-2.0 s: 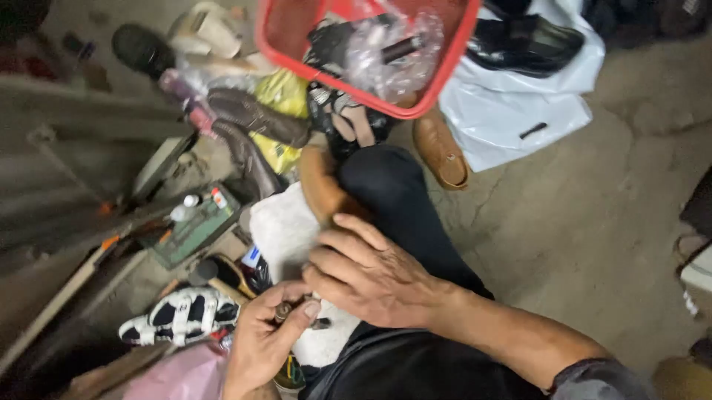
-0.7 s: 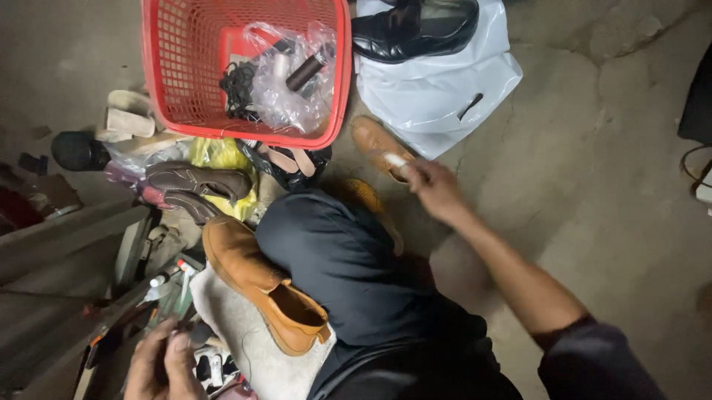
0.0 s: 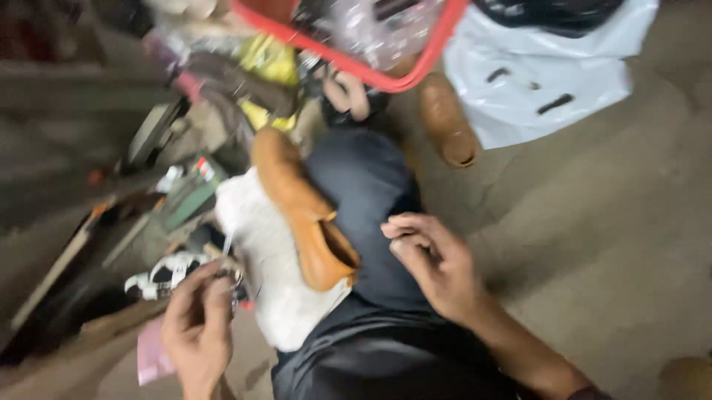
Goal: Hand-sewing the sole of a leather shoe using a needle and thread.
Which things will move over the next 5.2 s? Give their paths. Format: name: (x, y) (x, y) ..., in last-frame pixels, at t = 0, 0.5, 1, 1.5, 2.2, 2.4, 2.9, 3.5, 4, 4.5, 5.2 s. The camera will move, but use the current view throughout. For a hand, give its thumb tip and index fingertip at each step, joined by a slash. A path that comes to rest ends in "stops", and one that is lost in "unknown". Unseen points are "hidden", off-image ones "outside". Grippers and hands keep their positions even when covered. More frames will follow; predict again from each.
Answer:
tan leather slip-on shoe: (303, 211) (296, 210) (291, 200) (292, 198) (285, 196) (288, 195) (291, 183) (260, 222) (281, 210) (290, 209) (271, 225)
sewing awl: (226, 253) (253, 327) (259, 309) (255, 288) (270, 277) (286, 262) hidden hidden (267, 284) (291, 269) (235, 287)
dark sewing thread: (258, 280) (258, 280) (258, 280) (258, 280) (258, 280) hidden hidden hidden hidden hidden (287, 290)
left hand: (221, 284)/(215, 267) (255, 342)/(254, 326) (251, 338)/(254, 317) (245, 320)/(252, 299) (251, 319)/(266, 281) (245, 316)/(285, 272) (276, 279)/(294, 260) (271, 292)/(260, 300) (275, 290)/(261, 299) (273, 298)/(297, 281) (236, 292)/(244, 290)
right hand: (400, 243)/(392, 227) (298, 305)/(331, 295) (296, 290)/(293, 264) (295, 279)/(295, 256) (294, 279)/(296, 261) (299, 275)/(300, 254) (305, 262)/(307, 253) (276, 311)/(268, 303) (287, 299)/(306, 295) (303, 286)/(305, 289) (327, 305)/(318, 298)

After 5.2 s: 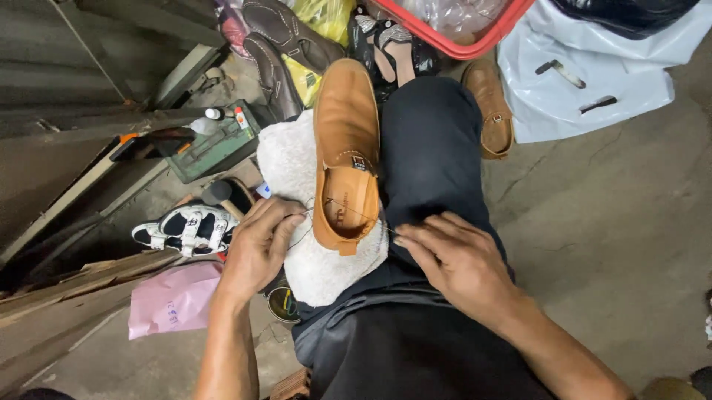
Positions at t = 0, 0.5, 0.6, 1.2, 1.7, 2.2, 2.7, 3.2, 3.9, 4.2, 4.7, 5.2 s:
tan leather slip-on shoe: (346, 156) (363, 154) (362, 151) (358, 154) (358, 153) (366, 153) (366, 153) (365, 151) (366, 142) (374, 144) (385, 140) (371, 139)
sewing awl: (303, 211) (334, 206) (340, 205) (332, 212) (328, 211) (287, 238) (268, 235) (308, 281) (320, 272) (326, 268) (316, 256) (132, 393)
dark sewing thread: (362, 217) hidden hidden hidden hidden (346, 218) (338, 213) (340, 209) (328, 221) (333, 219) stops
left hand: (304, 215)/(310, 216) (339, 213)/(328, 225) (339, 213)/(329, 223) (335, 216)/(332, 214) (338, 216)/(329, 211) (312, 248)/(271, 261) (300, 225)/(296, 235) (327, 283)/(331, 284) (342, 257)/(332, 274) (323, 246)/(312, 275) (350, 235)/(354, 240) (88, 368)/(111, 384)
right hand: (403, 236)/(394, 229) (391, 192)/(373, 187) (383, 195)/(367, 189) (385, 209)/(371, 186) (388, 202)/(378, 189) (440, 200)/(426, 192) (403, 233)/(427, 176) (365, 239)/(384, 176) (356, 223)/(370, 166) (375, 231)/(392, 176) (382, 222)/(412, 152) (411, 205)/(405, 194)

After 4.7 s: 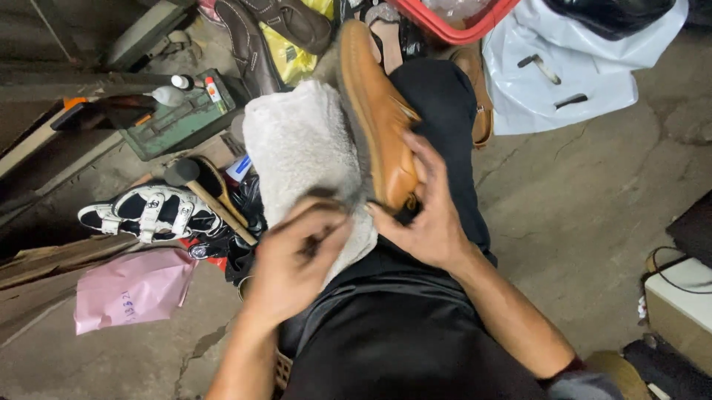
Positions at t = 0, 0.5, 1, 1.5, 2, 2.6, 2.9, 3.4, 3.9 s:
tan leather slip-on shoe: (382, 122) (367, 121) stops
sewing awl: (311, 244) (81, 396) (170, 328) (310, 221) (325, 221) (285, 206) (330, 213) (339, 197) (343, 200)
dark sewing thread: (314, 201) (310, 200) (312, 182) (356, 183) (526, 183) (329, 179) stops
left hand: (349, 222)/(354, 227) (22, 371)/(53, 387) (264, 225)/(250, 199) (337, 207)/(347, 197) (347, 204)/(364, 194) (292, 224)/(294, 203) (321, 249)/(329, 219) (307, 236)/(330, 202) (267, 248)/(335, 205)
right hand: (378, 209)/(415, 137) (410, 192)/(401, 180) (450, 143)/(438, 160) (548, 155)/(548, 169) (566, 170)/(562, 179) (429, 207)/(442, 167) (356, 211)/(356, 190) (358, 211)/(358, 198) (362, 207)/(358, 198)

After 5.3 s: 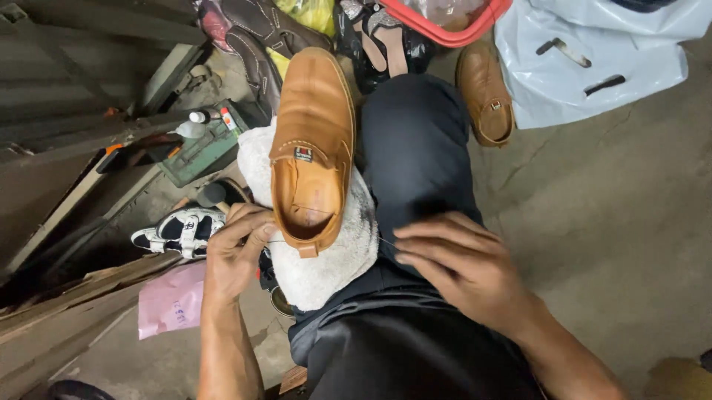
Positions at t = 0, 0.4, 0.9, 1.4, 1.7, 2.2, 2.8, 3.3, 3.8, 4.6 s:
tan leather slip-on shoe: (313, 150) (336, 144) (336, 142) (339, 142) (340, 145) (355, 151) (344, 143) (341, 152) (349, 154) (349, 154)
sewing awl: (271, 240) (302, 213) (315, 211) (314, 212) (268, 229) (288, 246) (304, 276) (317, 263) (330, 249) outside
dark sewing thread: (373, 234) (373, 216) (345, 213) (323, 210) (313, 209) (341, 213) (282, 242) (305, 226) (343, 212) (324, 217)
left hand: (274, 225)/(281, 219) (279, 226)/(300, 221) (302, 218)/(308, 224) (313, 219)/(307, 229) (296, 234)/(262, 246) (319, 250)/(287, 258) (330, 264)/(339, 262) (284, 273)/(273, 295) (293, 239)/(298, 192) (136, 355)/(133, 348)
right hand: (401, 256)/(398, 250) (431, 229)/(420, 221) (353, 196)/(339, 193) (374, 201)/(351, 184) (367, 201)/(348, 186) (528, 169)/(509, 169) (348, 240)/(371, 168) (356, 246)/(365, 166) (470, 217)/(482, 248) (404, 233)/(402, 225)

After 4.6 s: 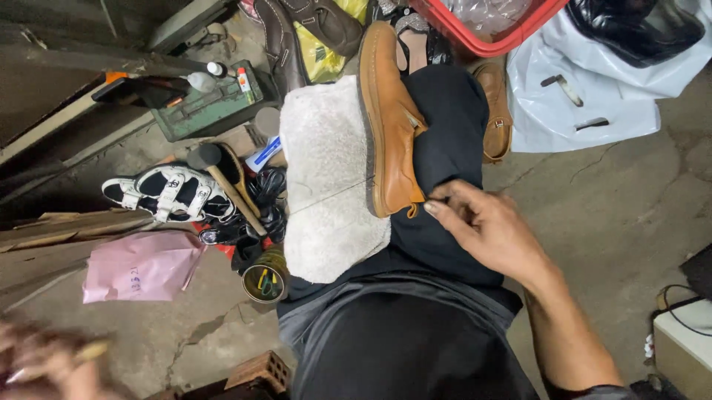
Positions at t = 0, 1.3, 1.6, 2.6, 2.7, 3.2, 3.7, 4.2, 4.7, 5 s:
tan leather slip-on shoe: (390, 122) (390, 122) (390, 122) (383, 104) (385, 102) (387, 105) (389, 105) (402, 98) (400, 97) (393, 106)
sewing awl: (72, 359) hidden hidden (340, 192) (343, 187) (346, 186) (360, 190) hidden hidden hidden
dark sewing thread: (328, 198) (309, 211) (299, 212) (349, 163) stops
left hand: (105, 303)/(102, 294) (361, 224)/(358, 242) (358, 215)/(376, 200) (315, 219)/(332, 197) (313, 215)/(331, 190) (309, 223)/(329, 193) (312, 227)/(350, 187) (340, 220)/(369, 183) (339, 206)/(377, 175) (354, 199)/(374, 182)
right hand: (436, 208)/(433, 202) (564, 175)/(565, 185) (553, 202)/(553, 210) (368, 202)/(371, 181) (368, 200)/(372, 178) (370, 196)/(374, 174) (371, 193)/(375, 174) (385, 194)/(388, 175) (389, 188)/(390, 180) (379, 195)/(384, 192)

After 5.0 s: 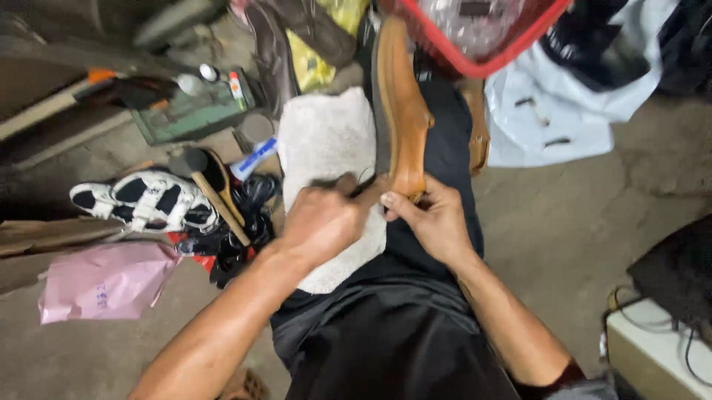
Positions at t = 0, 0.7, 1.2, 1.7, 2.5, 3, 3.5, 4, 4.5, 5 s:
tan leather slip-on shoe: (402, 113) (376, 133) (404, 115) (394, 113) (393, 114) (405, 114) (396, 115) stops
sewing awl: hidden (304, 193) (360, 182) (349, 185) (333, 190) (342, 186) (344, 190) (342, 196) (327, 208) (348, 194)
dark sewing thread: (366, 173) (377, 175) (423, 180) (393, 177) (350, 172) (352, 174) (351, 176) (351, 179) (349, 187) (354, 181)
left hand: (364, 202)/(383, 187) (303, 198)/(309, 190) (350, 193)/(357, 181) (344, 184)/(351, 190) (354, 194)/(321, 208) (353, 191)/(331, 197) (361, 196)/(335, 211) (362, 199)/(330, 213) (324, 227)/(305, 228) (363, 202)/(346, 200)
right hand: (386, 198)/(391, 196) (418, 219)/(412, 211) (457, 185)/(444, 189) (394, 179)/(374, 169) (400, 176)/(383, 171) (397, 194)/(400, 169) (369, 206)/(385, 177) (365, 203)/(381, 178) (367, 197)/(391, 180) (366, 207)/(389, 178)

